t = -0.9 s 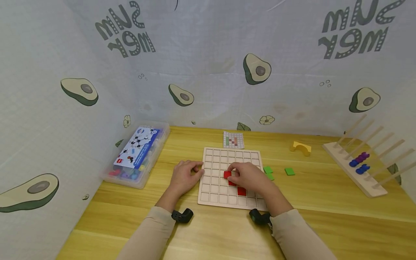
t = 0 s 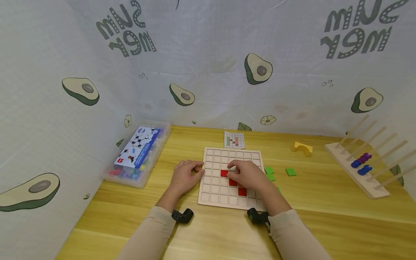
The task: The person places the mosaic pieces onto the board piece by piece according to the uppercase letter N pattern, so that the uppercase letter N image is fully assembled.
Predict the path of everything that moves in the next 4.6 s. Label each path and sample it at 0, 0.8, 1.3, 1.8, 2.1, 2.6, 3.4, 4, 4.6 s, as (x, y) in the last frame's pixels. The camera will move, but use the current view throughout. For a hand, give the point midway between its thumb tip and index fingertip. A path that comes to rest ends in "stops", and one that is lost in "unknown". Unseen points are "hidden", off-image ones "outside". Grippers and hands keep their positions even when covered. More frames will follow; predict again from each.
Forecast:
green square mosaic tile: (291, 172) (291, 172) (291, 172) (291, 172) (291, 172) (291, 172) (291, 172) (277, 168) (255, 169)
right hand: (235, 174) (282, 166) (298, 169) (302, 174) (301, 174) (300, 174) (300, 173) (286, 170) (264, 172)

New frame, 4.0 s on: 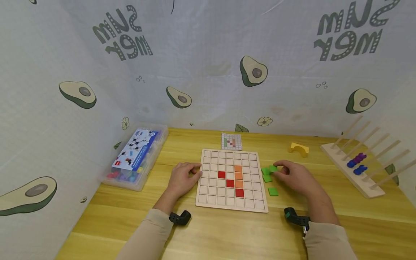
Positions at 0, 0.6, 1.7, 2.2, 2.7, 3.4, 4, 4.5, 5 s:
green square mosaic tile: (273, 169) (251, 170) (217, 170) (213, 168) stops
right hand: (282, 171) (260, 172) (224, 173) (220, 169) (220, 168) (227, 165) (258, 167) (274, 168) (274, 171)

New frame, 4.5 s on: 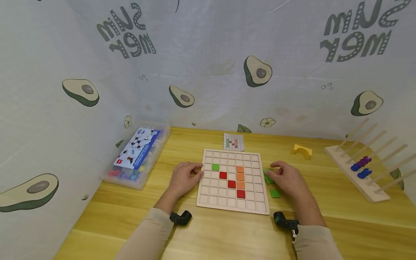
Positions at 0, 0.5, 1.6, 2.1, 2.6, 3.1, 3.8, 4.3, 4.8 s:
green square mosaic tile: (267, 172) (268, 171) (272, 170) (271, 171) (269, 170) (258, 169) (239, 174) (221, 175) (217, 175)
right hand: (277, 170) (276, 173) (280, 171) (281, 173) (280, 172) (267, 172) (247, 177) (231, 177) (225, 176)

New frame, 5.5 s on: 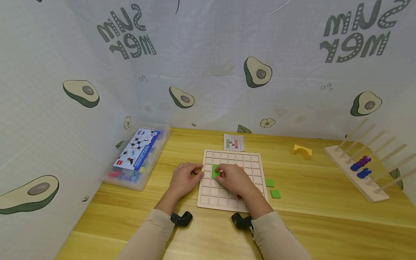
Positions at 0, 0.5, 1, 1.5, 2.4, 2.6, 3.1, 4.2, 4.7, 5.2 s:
green square mosaic tile: (269, 183) (269, 183) (269, 183) (269, 183) (270, 182) (270, 182) (270, 183) (248, 180) (235, 183) (220, 186)
right hand: (222, 176) (235, 176) (258, 177) (274, 180) (277, 184) (278, 184) (278, 185) (258, 185) (245, 188) (230, 191)

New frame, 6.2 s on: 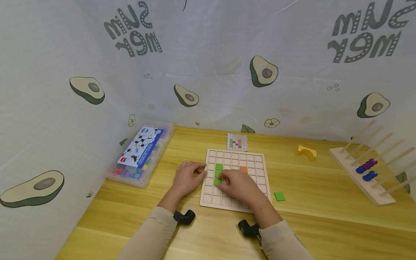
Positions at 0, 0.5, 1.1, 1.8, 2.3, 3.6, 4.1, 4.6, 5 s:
green square mosaic tile: (280, 196) (280, 196) (280, 196) (280, 196) (281, 196) (277, 194) (259, 192) (241, 192) (229, 192)
right hand: (225, 184) (230, 182) (261, 184) (284, 194) (287, 198) (287, 196) (270, 197) (251, 198) (239, 197)

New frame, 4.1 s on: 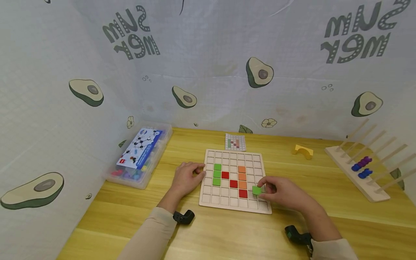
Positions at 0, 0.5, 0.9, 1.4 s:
green square mosaic tile: (257, 191) (239, 191) (228, 191) (219, 194)
right hand: (267, 195) (249, 196) (238, 196) (228, 197)

